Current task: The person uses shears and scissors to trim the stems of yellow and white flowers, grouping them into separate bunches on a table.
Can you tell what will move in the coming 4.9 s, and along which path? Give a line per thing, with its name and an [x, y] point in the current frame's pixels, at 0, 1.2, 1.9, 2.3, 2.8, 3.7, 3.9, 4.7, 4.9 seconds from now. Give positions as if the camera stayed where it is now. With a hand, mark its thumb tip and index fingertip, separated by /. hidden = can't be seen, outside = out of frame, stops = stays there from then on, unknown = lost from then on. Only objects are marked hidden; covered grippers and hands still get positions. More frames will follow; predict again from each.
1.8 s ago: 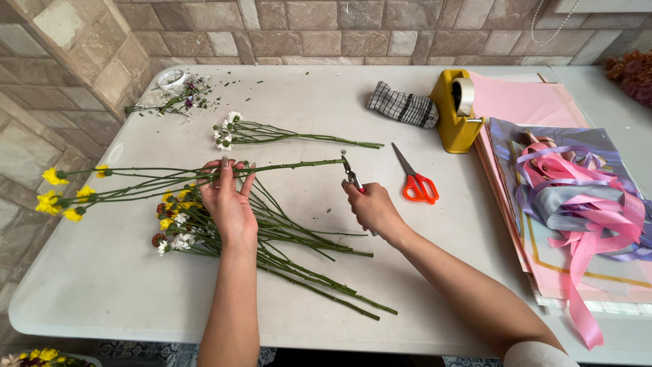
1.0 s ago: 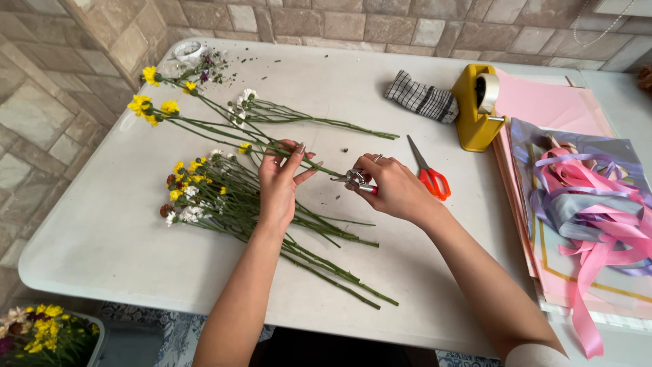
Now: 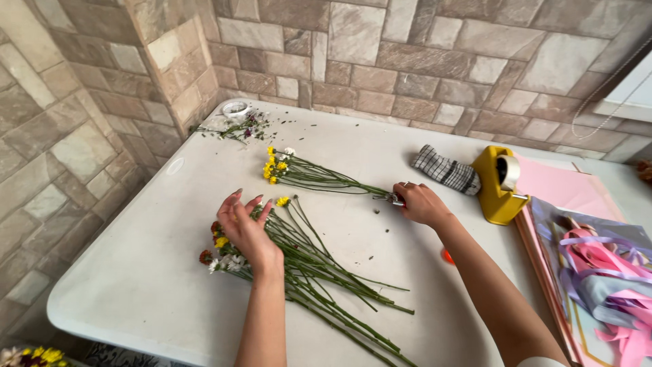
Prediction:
red-handled pruning shears: [396, 199] [348, 308] [377, 274] [360, 281] [369, 257] [418, 228] [438, 231] [434, 272] [434, 270]
yellow flower stem: [328, 178] [341, 194] stops
yellow flower stem with green buds: hidden [298, 261] [300, 217] [273, 243] [256, 257] [296, 205] [310, 195] [319, 223] [320, 223]
left hand: [233, 201]/[235, 200] [277, 304]/[277, 297] [302, 304]/[296, 283] [314, 266]/[297, 249] [300, 287]/[292, 265] [343, 245]/[344, 218] [355, 224]/[358, 204] [347, 226]/[346, 216] [352, 226]/[350, 217]
right hand: [402, 207]/[397, 198] [343, 320]/[346, 310] [362, 285]/[363, 289] [344, 291]/[348, 289] [355, 266]/[357, 271] [401, 236]/[405, 239] [421, 236]/[419, 246] [418, 283]/[415, 290] [420, 279]/[416, 288]

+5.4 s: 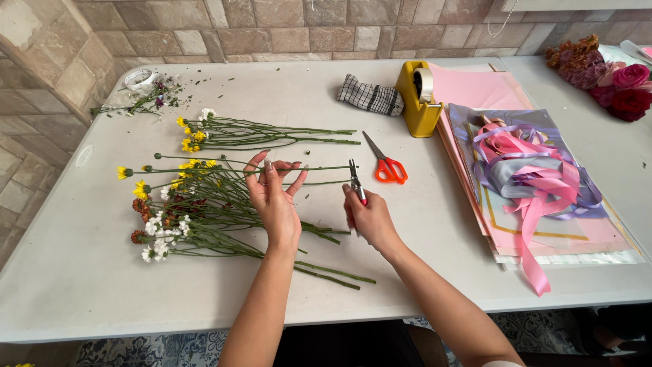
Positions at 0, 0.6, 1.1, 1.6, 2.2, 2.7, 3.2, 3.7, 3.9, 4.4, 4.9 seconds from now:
red-handled pruning shears: [357, 186] [368, 186] [346, 202] [345, 200] [323, 115] [313, 121] [305, 125] [286, 204] [295, 199] [306, 185] [295, 185]
yellow flower stem with green buds: [239, 170] [244, 171] [278, 184] [260, 187] [235, 95] [238, 119] [236, 134] [236, 134] [236, 134] hidden hidden
thick yellow flower stem: hidden hidden hidden hidden [267, 206] [267, 206] [267, 206] [259, 205] [254, 193] [259, 185] [252, 169]
left hand: [267, 166]/[264, 157] [301, 168]/[300, 149] [318, 186]/[322, 157] [312, 182]/[319, 158] [233, 164]/[232, 160] [236, 164]/[236, 162] [200, 175]/[199, 170] [167, 186]/[173, 180] [182, 180]/[186, 176] [188, 185]/[161, 179] [255, 174]/[260, 168]
right hand: [345, 193]/[342, 210] [353, 187]/[358, 185] [328, 222]/[327, 212] [325, 217]/[325, 203] [316, 126]/[317, 119] [315, 126]/[311, 122] [303, 135]/[301, 122] [287, 215]/[285, 206] [295, 206]/[293, 200] [294, 202]/[297, 213] [284, 196]/[286, 208]

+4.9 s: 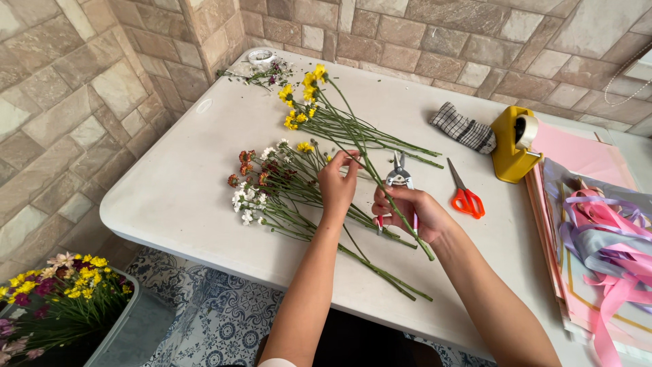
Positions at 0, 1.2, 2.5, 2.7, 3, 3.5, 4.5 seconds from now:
red-handled pruning shears: [398, 180] [486, 174] [448, 185] [445, 187] [442, 181] [404, 196] [402, 197]
thick yellow flower stem: [362, 155] [362, 158] [338, 142] [337, 143] [331, 143] [334, 145] [338, 150]
left hand: [356, 161]/[362, 157] [372, 156]/[361, 139] [365, 150]/[362, 149] [360, 148]/[357, 146] [364, 148]/[364, 147] [373, 156]/[372, 156] [378, 163]/[378, 165]
right hand: [385, 187]/[382, 198] [465, 168]/[458, 167] [434, 183]/[435, 187] [429, 189]/[428, 193] [422, 189]/[421, 191] [390, 196]/[410, 206] [394, 200]/[409, 218]

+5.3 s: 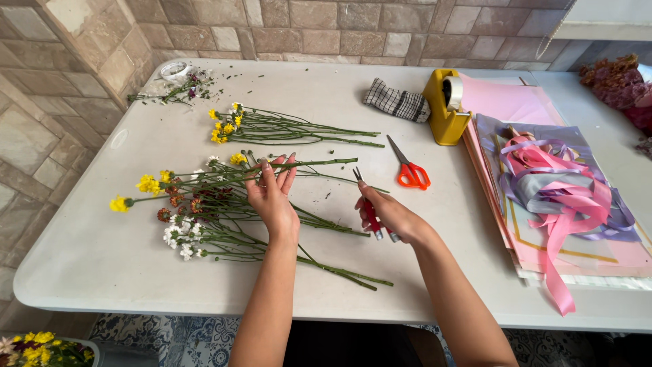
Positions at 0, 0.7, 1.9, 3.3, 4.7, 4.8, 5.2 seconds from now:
red-handled pruning shears: [368, 204] [360, 199] [360, 162] [351, 117] [330, 242] [329, 238] [320, 224]
thick yellow flower stem: [239, 171] [239, 171] [270, 135] [312, 120] stops
white flower stem: [275, 254] [275, 254] [275, 254] [275, 254] [262, 247] [261, 243] [228, 214]
left hand: [264, 164]/[264, 165] [271, 164]/[270, 165] [312, 166]/[303, 152] [261, 165]/[255, 154] [257, 264]/[249, 259] [261, 262]/[251, 258] [271, 234]/[249, 223]
right hand: [361, 183]/[359, 213] [356, 176]/[349, 204] [347, 169]/[344, 160] [345, 126]/[350, 114] [323, 254]/[321, 248] [320, 251]/[318, 246] [310, 238]/[305, 239]

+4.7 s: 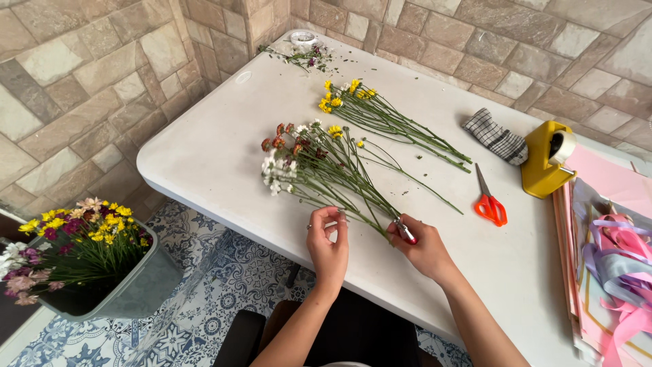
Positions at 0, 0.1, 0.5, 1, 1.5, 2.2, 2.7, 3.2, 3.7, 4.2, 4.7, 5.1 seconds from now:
red-handled pruning shears: [403, 230] [405, 226] [410, 208] [462, 190] [487, 195] [484, 197] [476, 199] [517, 190] [446, 207] [433, 212] [430, 214] [470, 178]
white flower stem: [341, 209] [343, 204] [338, 165] [359, 103] [371, 121] [369, 128] [363, 126] [373, 122] [402, 134] [433, 136] [434, 141] [451, 107]
left hand: [339, 219]/[335, 211] [343, 219]/[337, 211] [370, 196]/[354, 179] [395, 127]/[377, 100] [381, 120]/[371, 117] [385, 122]/[372, 123] [383, 123]/[370, 124] [393, 123]/[377, 121] [424, 145]/[405, 136] [430, 150]/[430, 138] [432, 155]/[431, 140] [420, 141]/[426, 123]
right hand: [393, 238]/[392, 232] [392, 234]/[392, 229] [395, 217]/[391, 214] [450, 188]/[435, 193] [473, 195]/[465, 199] [466, 196]/[464, 202] [463, 196]/[455, 212] [494, 185]/[492, 187] [431, 211]/[432, 208] [415, 217]/[417, 217] [413, 219]/[414, 218] [453, 185]/[454, 179]

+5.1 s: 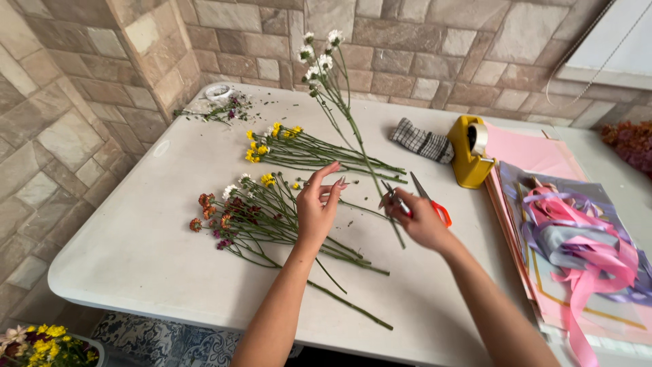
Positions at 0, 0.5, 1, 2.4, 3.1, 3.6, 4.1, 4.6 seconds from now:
red-handled pruning shears: [398, 202] [388, 159] [383, 166] [369, 201] [398, 217] [400, 215] [401, 214] [412, 211]
white flower stem: [359, 141] [333, 142] [328, 151] [335, 154] stops
thin stem with small buds: [348, 204] [348, 204] [348, 204] [342, 190] [317, 180] [320, 183] stops
left hand: [339, 182]/[338, 164] [285, 203]/[260, 188] [266, 197]/[243, 184] [354, 196]/[360, 185] [316, 178]/[322, 178] [327, 180]/[333, 181] stops
right hand: [385, 213]/[385, 206] [392, 163]/[388, 158] [384, 176]/[384, 165] [365, 213]/[363, 202] [385, 222]/[385, 225] [383, 222]/[385, 226] [387, 221]/[386, 226] [393, 209]/[396, 235]

